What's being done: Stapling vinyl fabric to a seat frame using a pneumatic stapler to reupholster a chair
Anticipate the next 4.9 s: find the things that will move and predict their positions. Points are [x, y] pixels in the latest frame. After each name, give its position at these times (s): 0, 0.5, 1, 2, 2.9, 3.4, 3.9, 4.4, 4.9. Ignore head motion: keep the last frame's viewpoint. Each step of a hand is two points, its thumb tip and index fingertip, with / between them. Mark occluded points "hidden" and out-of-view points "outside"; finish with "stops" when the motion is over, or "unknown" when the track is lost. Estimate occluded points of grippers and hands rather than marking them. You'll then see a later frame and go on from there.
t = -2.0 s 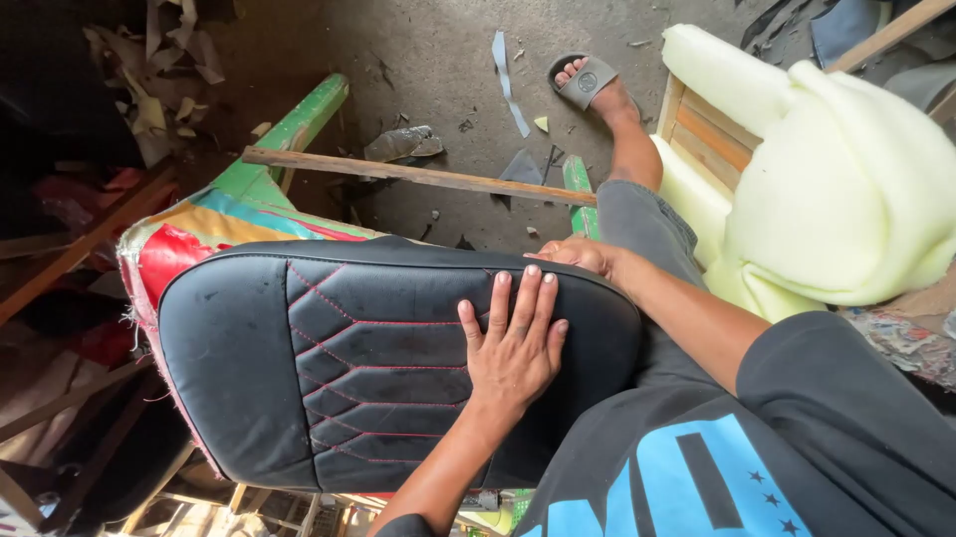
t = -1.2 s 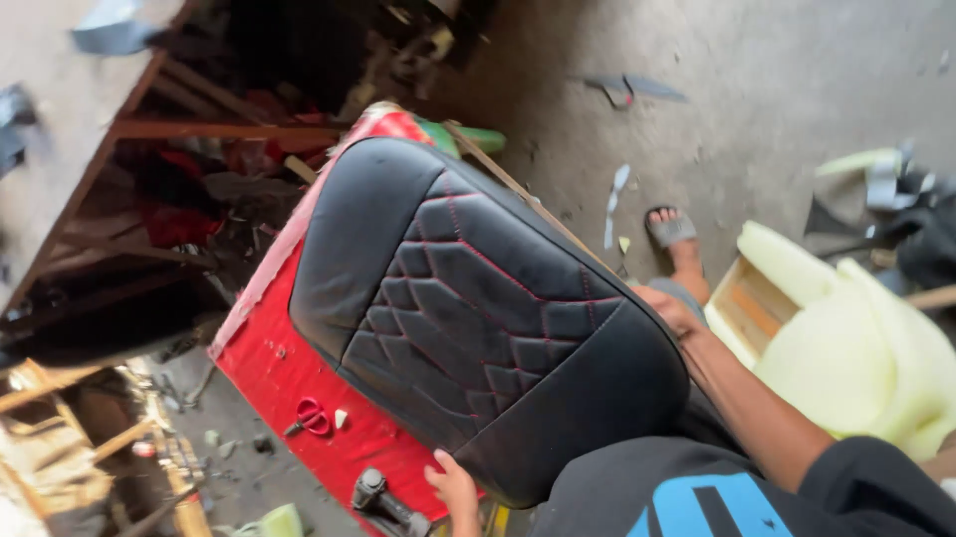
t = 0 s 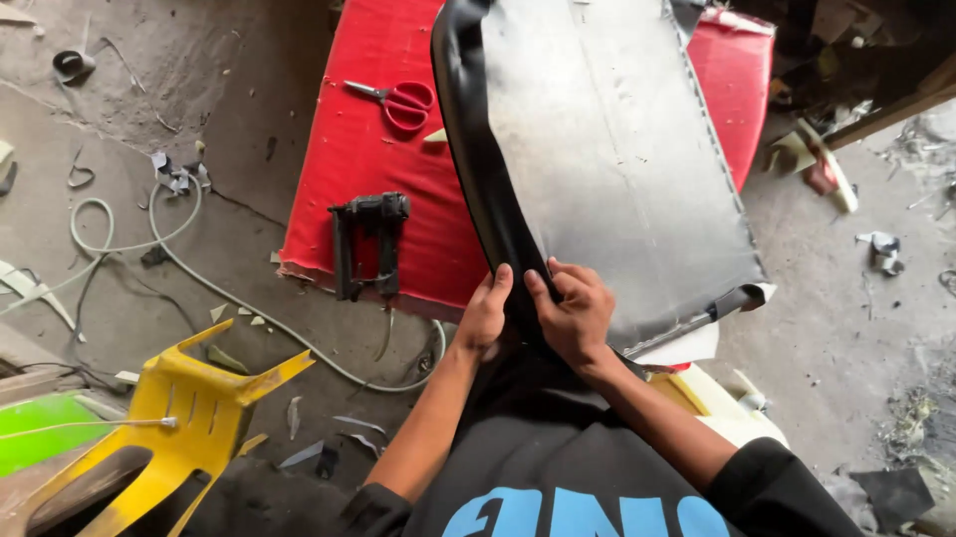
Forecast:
black vinyl seat cushion: [597, 164] [617, 194] [614, 217] [592, 238] [594, 216] [628, 221] [764, 185] [780, 142] outside
pneumatic staple gun: [370, 239] [364, 228] [429, 323] [502, 350] [384, 241] stops
left hand: [522, 249]/[506, 256] [415, 248]/[374, 217] [437, 355]/[426, 352] [492, 376]/[490, 370] [467, 288]/[455, 287] [477, 298]/[456, 294] [329, 146]/[385, 150] [366, 126]/[377, 88] [562, 19]/outside
right hand: [533, 273]/[555, 300] [525, 305]/[543, 321] [528, 304]/[541, 320] [526, 305]/[538, 320] [770, 224]/[788, 223] [835, 264]/[814, 259] outside outside unknown

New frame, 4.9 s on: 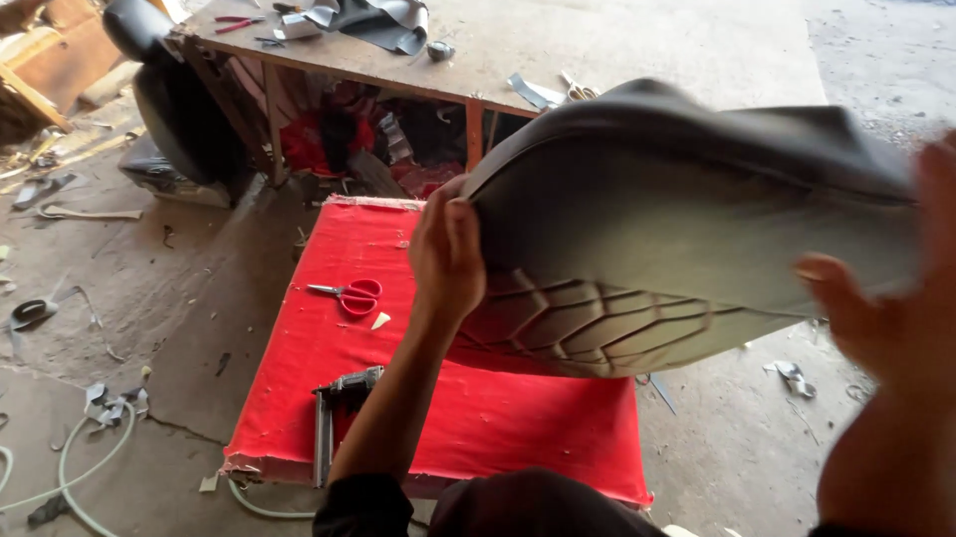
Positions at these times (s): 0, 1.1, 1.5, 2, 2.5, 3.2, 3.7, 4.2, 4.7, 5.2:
black vinyl seat cushion: [680, 231] [783, 283] [596, 349] [564, 360] [570, 367] [676, 203] [559, 302] [563, 335] [573, 324] [564, 322]
left hand: [455, 204]/[469, 181] [506, 259]/[520, 252] [463, 237]/[457, 247] [435, 329]/[420, 333] [408, 328]/[417, 346] [506, 261]/[478, 200] [505, 381]/[516, 383] [494, 412]/[491, 418] [505, 417]/[502, 416] [512, 403]/[504, 401]
right hand: [809, 265]/[928, 156] outside [807, 335]/[785, 355] [704, 381]/[705, 394] [713, 396]/[710, 396] [861, 257]/[822, 262] [681, 356]/[675, 362] [520, 460]/[542, 431] [520, 445]/[535, 444] [510, 433]/[540, 427]

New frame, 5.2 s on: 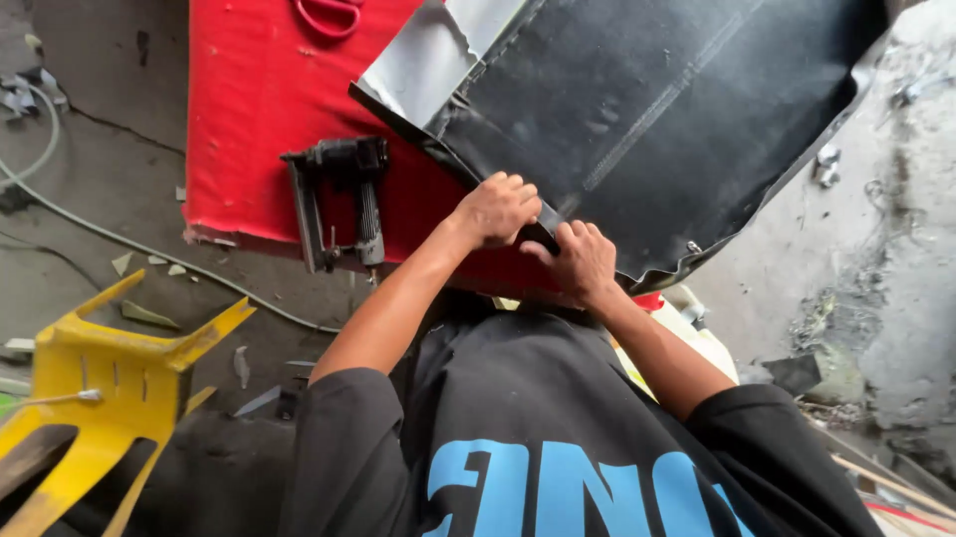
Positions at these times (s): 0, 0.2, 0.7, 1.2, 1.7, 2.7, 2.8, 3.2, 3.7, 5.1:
black vinyl seat cushion: [642, 119] [641, 118] [632, 189] outside outside outside outside outside outside [883, 101]
left hand: [541, 217]/[531, 211] [535, 221]/[523, 203] [644, 200]/[610, 196] outside outside outside outside outside outside outside
right hand: [532, 248]/[566, 247] [541, 240]/[567, 249] [695, 268]/[743, 332] outside outside outside outside outside outside/[955, 126] outside/[930, 203]

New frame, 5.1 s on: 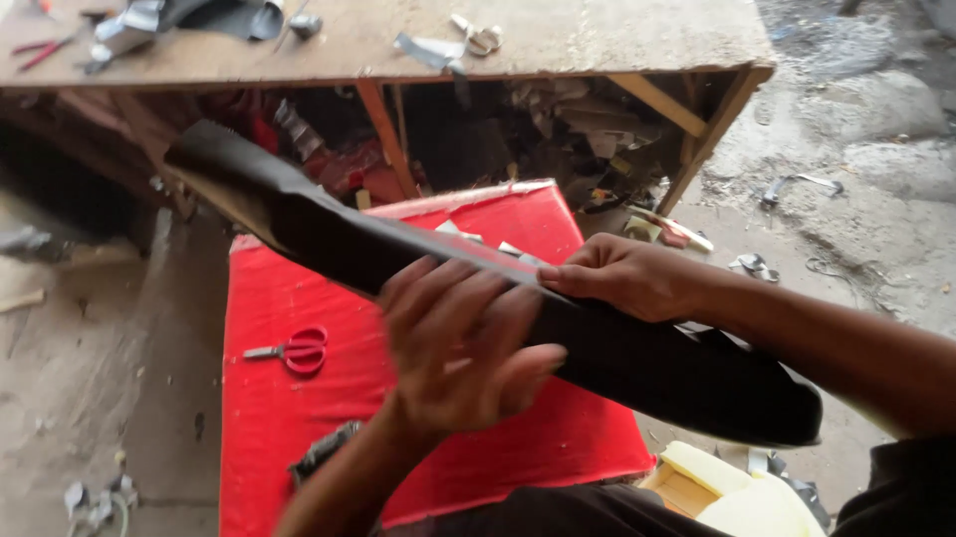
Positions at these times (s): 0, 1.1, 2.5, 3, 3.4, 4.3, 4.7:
black vinyl seat cushion: [500, 291] [488, 319] [532, 354] [528, 355] [522, 361] [551, 354] [542, 356]
pneumatic staple gun: [326, 452] [326, 452] [472, 486] [485, 488] [386, 513] [358, 526] [349, 502]
left hand: [522, 366]/[503, 303] [427, 449]/[459, 441] outside outside outside/[378, 534] [518, 451]/[509, 450] [390, 507]/[346, 502]
right hand: [547, 276]/[572, 316] [452, 452]/[482, 450] [488, 453]/[509, 456] [488, 447]/[509, 452] [512, 472]/[535, 457] [528, 462]/[560, 456] [528, 468]/[560, 454]

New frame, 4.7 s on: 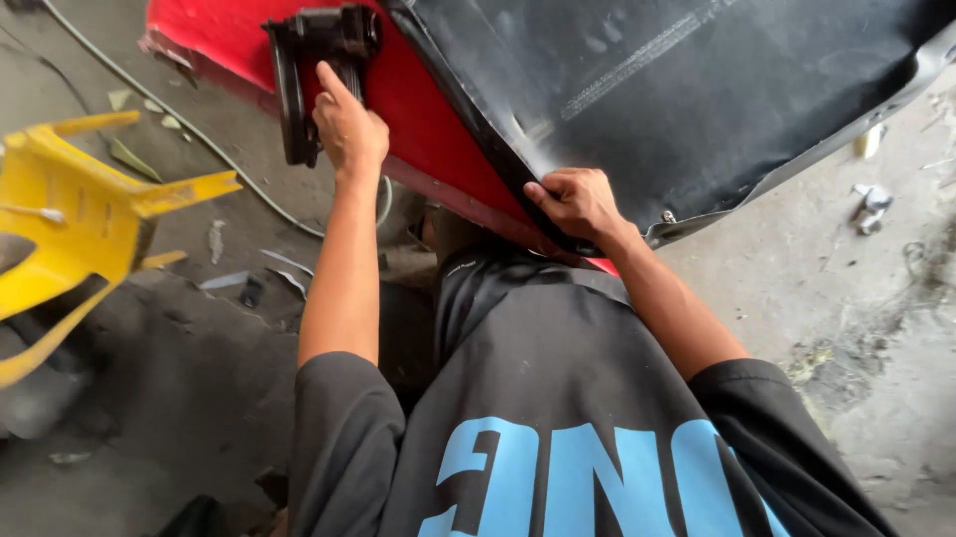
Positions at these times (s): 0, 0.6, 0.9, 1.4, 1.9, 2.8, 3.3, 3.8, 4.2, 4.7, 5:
black vinyl seat cushion: [657, 82] [616, 94] [615, 97] [607, 98] [605, 101] [587, 105] [582, 110] [585, 109] [615, 127] stops
pneumatic staple gun: [321, 67] [448, 213] [478, 198] [499, 208] [518, 229] [520, 245] [536, 240] [555, 250] [558, 264] [571, 267] [577, 276]
left hand: [365, 112]/[318, 64] [453, 249]/[442, 251] [468, 241]/[465, 244] [481, 246]/[482, 246] [498, 264]/[494, 263] [504, 281]/[500, 272] [517, 272]/[518, 269] [532, 283]/[532, 282] [539, 299]/[536, 296] [553, 299]/[548, 296] [558, 306]/[552, 302]
right hand: [529, 186]/[572, 200] [530, 185]/[556, 204] [532, 185]/[556, 204] [534, 185]/[555, 204] [533, 183]/[554, 200] [550, 216]/[573, 220] [555, 209]/[564, 218] [554, 209]/[565, 214] [564, 229]/[591, 220] [568, 224]/[591, 216] [566, 223]/[583, 218]

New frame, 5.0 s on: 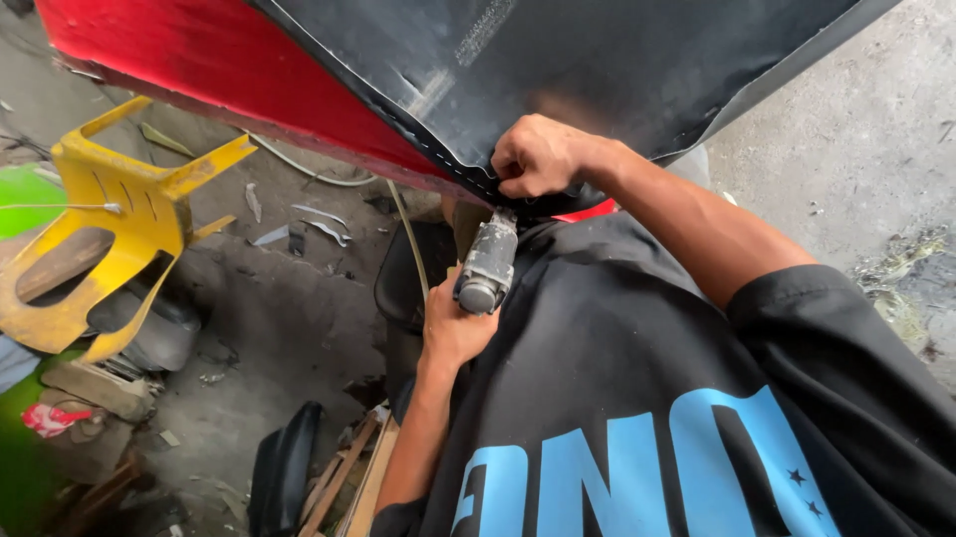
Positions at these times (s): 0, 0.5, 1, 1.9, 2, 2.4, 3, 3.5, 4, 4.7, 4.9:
black vinyl seat cushion: [553, 60] [589, 19] outside outside outside outside outside outside outside outside outside
pneumatic staple gun: [487, 265] [404, 275] [123, 53] [105, 25] [105, 25] [105, 25] [105, 25] outside [173, 62] [221, 43] [221, 44]
left hand: [486, 288]/[478, 285] [419, 302]/[407, 281] [196, 78]/[129, 42] [337, 17]/[324, 11] [339, 18]/[326, 15] outside outside [213, 63]/outside [218, 115]/[204, 142] [240, 105]/[234, 114] [236, 109]/[228, 120]
right hand: [502, 186]/[521, 177] [484, 186]/[497, 170] [356, 78]/[392, 67] [348, 52]/[369, 59] [347, 51]/[369, 61] [330, 23]/[369, 46] [335, 20]/[371, 24] [319, 17]/outside [321, 23]/outside stops

